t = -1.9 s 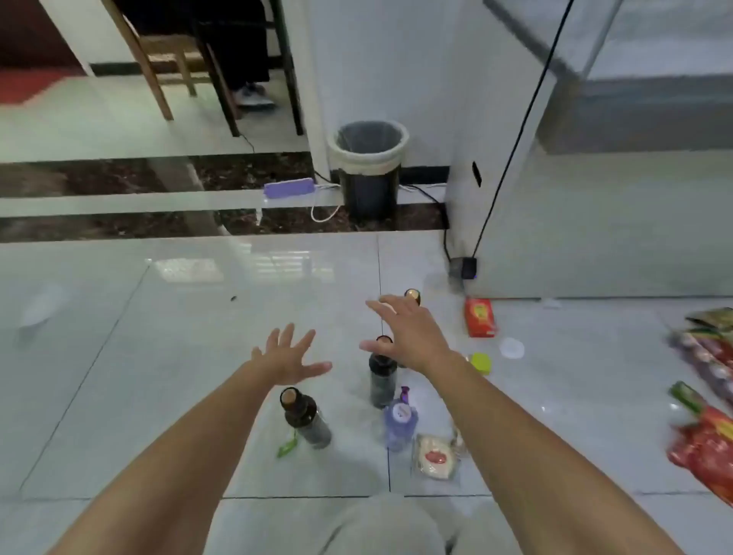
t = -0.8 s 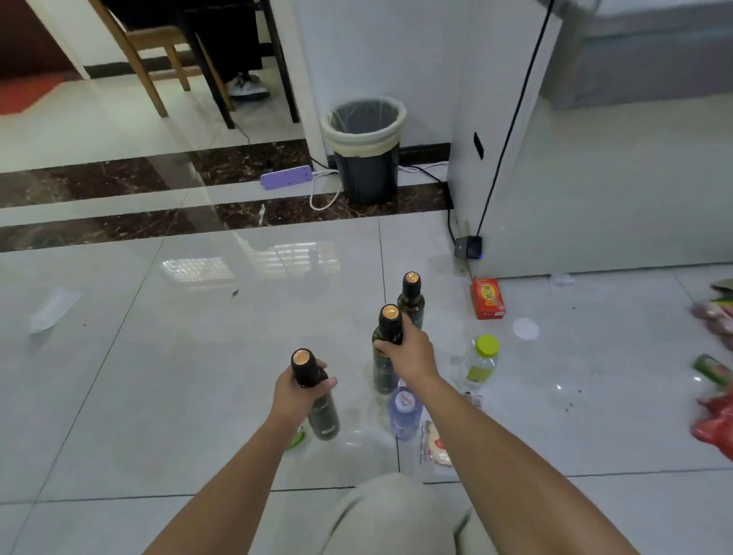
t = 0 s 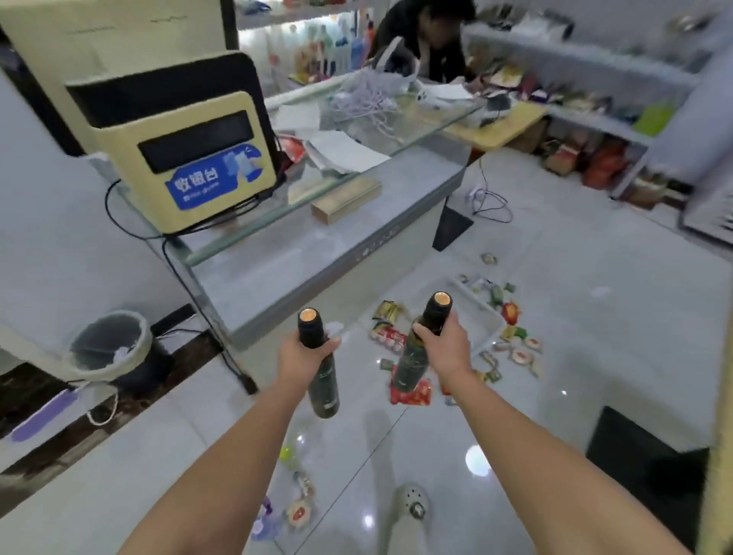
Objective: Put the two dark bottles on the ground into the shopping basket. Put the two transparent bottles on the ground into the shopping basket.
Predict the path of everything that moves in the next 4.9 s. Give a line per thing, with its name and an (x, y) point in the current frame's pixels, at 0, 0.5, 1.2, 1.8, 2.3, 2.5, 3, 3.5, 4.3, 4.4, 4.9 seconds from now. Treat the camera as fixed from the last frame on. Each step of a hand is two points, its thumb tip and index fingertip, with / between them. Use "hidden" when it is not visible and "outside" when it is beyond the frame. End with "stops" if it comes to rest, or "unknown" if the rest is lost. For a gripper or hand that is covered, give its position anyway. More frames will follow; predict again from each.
dark glass bottle: (320, 368) (447, 283) (483, 271) (451, 329) (446, 341) (445, 342) (444, 344) (446, 337) stops
dark glass bottle: (417, 349) (568, 295) (527, 268) (462, 327) (458, 341) (458, 342) (458, 344) (461, 339) stops
left hand: (339, 341)/(327, 335) (460, 263)/(447, 264) (485, 260)/(477, 259) (445, 306)/(440, 314) (435, 317)/(426, 324) (432, 319)/(421, 325) (432, 323)/(421, 327) (434, 314)/(419, 304) (425, 290)/(391, 294) (414, 312)/(382, 311) (272, 524)/(216, 547)
right hand: (415, 324)/(431, 312) (575, 270)/(591, 266) (529, 256)/(536, 251) (449, 312)/(450, 307) (440, 321)/(441, 320) (440, 322)/(442, 320) (439, 323)/(441, 322) (446, 295)/(437, 292) (479, 224)/(439, 232) (455, 243)/(429, 238) (333, 383)/(308, 367)

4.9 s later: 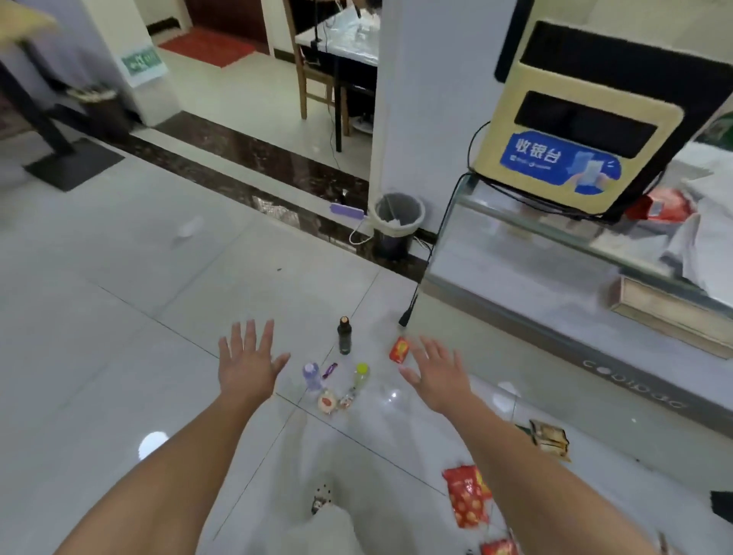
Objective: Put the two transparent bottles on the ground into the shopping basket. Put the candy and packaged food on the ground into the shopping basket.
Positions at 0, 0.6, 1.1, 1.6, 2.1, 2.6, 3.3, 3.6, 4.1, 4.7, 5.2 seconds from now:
clear purple-tinted bottle: (313, 378) (313, 378) (314, 373) (330, 370) (405, 397) (504, 487) outside outside outside hidden hidden
clear bottle with yellow-green cap: (360, 378) (360, 378) (359, 373) (374, 381) (440, 421) (549, 541) outside outside hidden hidden hidden
left hand: (284, 348)/(267, 315) (308, 370)/(290, 343) (321, 375)/(314, 362) (336, 358)/(323, 353) (420, 392)/(413, 378) (528, 479)/(520, 459) (585, 547)/(571, 527) (570, 542)/(559, 526) (553, 475)/(561, 455) (460, 377)/(461, 350) (319, 279)/(316, 244)
right hand: (400, 360)/(410, 334) (352, 363)/(372, 349) (352, 380)/(362, 365) (375, 374)/(387, 371) (443, 414)/(459, 416) (556, 534)/outside outside outside (602, 541)/(620, 542) (498, 394)/(511, 381) (410, 323)/(428, 307)

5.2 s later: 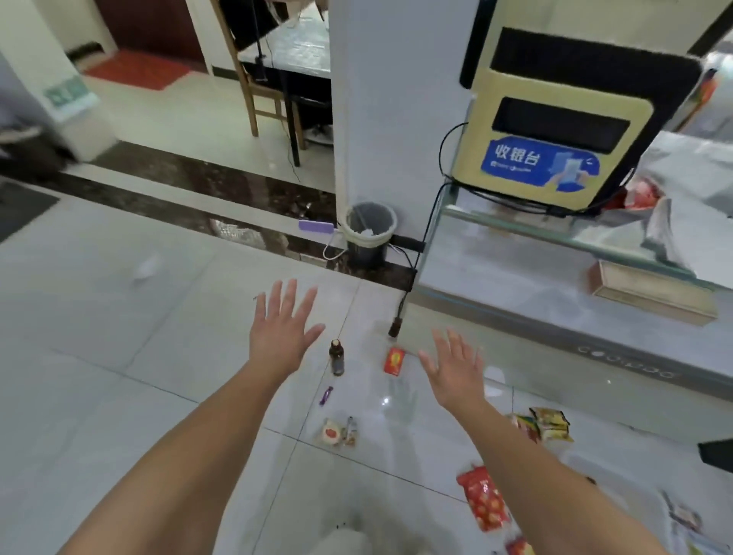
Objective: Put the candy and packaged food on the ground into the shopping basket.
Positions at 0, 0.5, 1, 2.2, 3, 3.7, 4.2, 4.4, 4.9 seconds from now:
purple wrapped candy: (326, 396) (326, 396) (326, 396) (326, 396) (323, 394) (318, 394) (332, 394) (358, 390) (478, 446)
small clear snack packet: (350, 431) (350, 431) (350, 431) (348, 428) (348, 428) (349, 427) (359, 423) (383, 432) outside
left hand: (321, 319)/(311, 281) (292, 287)/(288, 253) (232, 287)/(240, 262) (305, 402)/(320, 389) (320, 394)/(319, 397) (296, 395)/(305, 392) (329, 393)/(329, 389) (355, 390)/(355, 384) (469, 451)/(472, 437)
right hand: (423, 350)/(436, 327) (434, 340)/(452, 326) (342, 355)/(367, 350) (349, 430)/(367, 433) (344, 432)/(356, 432) (346, 430)/(351, 429) (361, 418)/(363, 421) (384, 428)/(385, 432) (514, 547)/(511, 553)

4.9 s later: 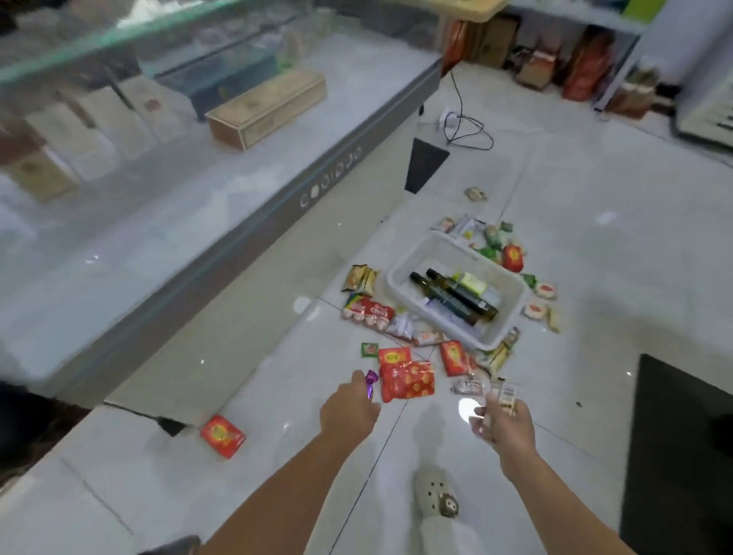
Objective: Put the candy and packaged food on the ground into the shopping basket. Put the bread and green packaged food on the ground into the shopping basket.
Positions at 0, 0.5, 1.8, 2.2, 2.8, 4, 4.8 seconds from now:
purple wrapped candy: (371, 383) (446, 283) hidden hidden hidden (431, 263) (431, 263)
small clear snack packet: (502, 403) (512, 287) hidden hidden hidden (481, 326) hidden
round bread in clear wrapper: outside outside outside outside outside (470, 348) (466, 306)
green wrapped candy: outside outside outside outside outside (387, 379) hidden
left hand: (375, 402)/(359, 387) (480, 271)/(446, 271) outside outside outside (388, 385)/(388, 388) (265, 398)/(235, 386)
right hand: (487, 393)/(490, 399) (511, 282)/(518, 296) (281, 537)/(266, 492) outside/(252, 541) outside (464, 352)/(467, 351) (336, 372)/(327, 343)

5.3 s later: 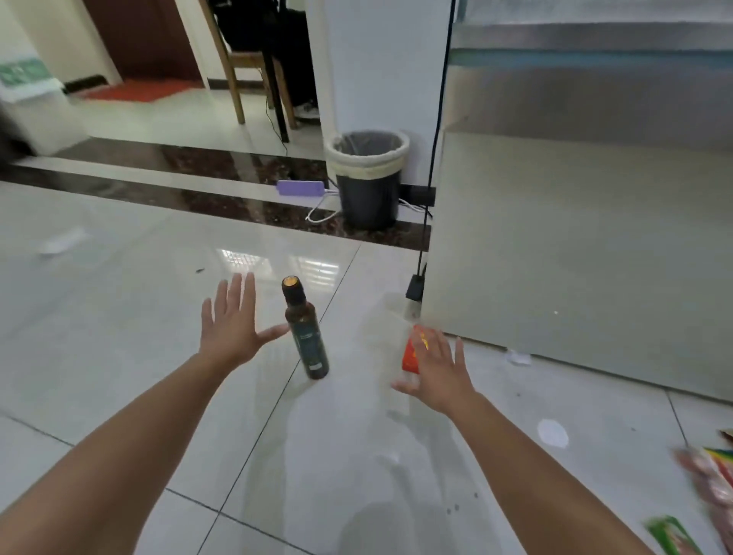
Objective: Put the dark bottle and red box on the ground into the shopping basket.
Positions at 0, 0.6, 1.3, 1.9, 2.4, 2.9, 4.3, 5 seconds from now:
dark glass bottle: (305, 331) (305, 324) (323, 314) (305, 333) (332, 285) hidden hidden hidden
red box with yellow label: (412, 354) (412, 354) (419, 343) (416, 363) (534, 401) hidden hidden hidden
left hand: (287, 322)/(246, 272) (329, 331)/(306, 314) (337, 329)/(322, 310) (326, 346)/(308, 327) (358, 307)/(342, 274) unknown
right hand: (388, 378)/(413, 324) (394, 387)/(419, 344) (387, 367)/(398, 353) (400, 371)/(419, 348) (522, 389)/(539, 416) unknown

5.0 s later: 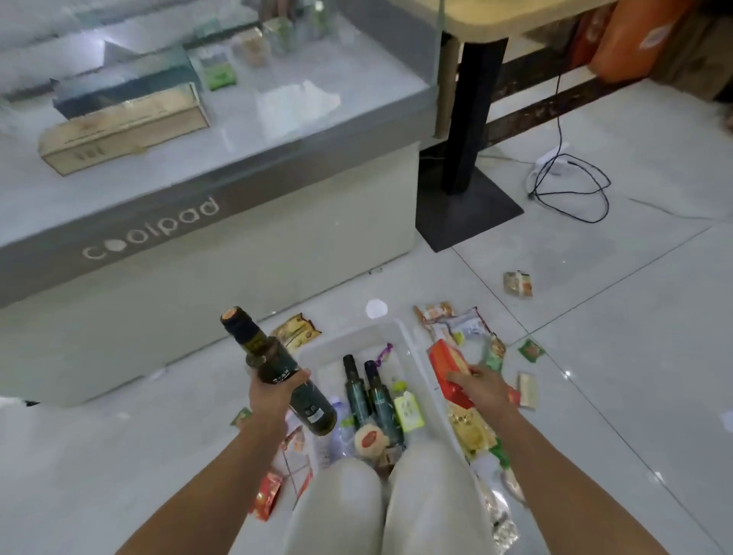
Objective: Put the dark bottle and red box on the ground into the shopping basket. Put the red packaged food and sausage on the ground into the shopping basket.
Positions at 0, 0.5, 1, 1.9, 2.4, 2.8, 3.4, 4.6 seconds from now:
dark glass bottle: (281, 373) (331, 396) (339, 445) (355, 436) stops
red box with yellow label: (451, 373) (416, 387) (422, 451) (425, 443) stops
red snack pouch: (266, 494) (266, 494) (266, 494) (266, 494) (266, 494) (266, 494) (266, 494) (251, 480)
left hand: (313, 376)/(287, 361) (347, 395)/(334, 389) (349, 432)/(337, 430) (309, 395)/(301, 401) (289, 384)/(273, 359) (182, 396)/(166, 371) (222, 428)/(225, 391) (221, 451)/(222, 463)
right hand: (438, 370)/(453, 377) (412, 387)/(419, 384) (405, 445)/(419, 436) (386, 382)/(400, 371) (345, 360)/(343, 336) (279, 354)/(285, 329) (285, 419)/(322, 390) (250, 507)/(261, 485)

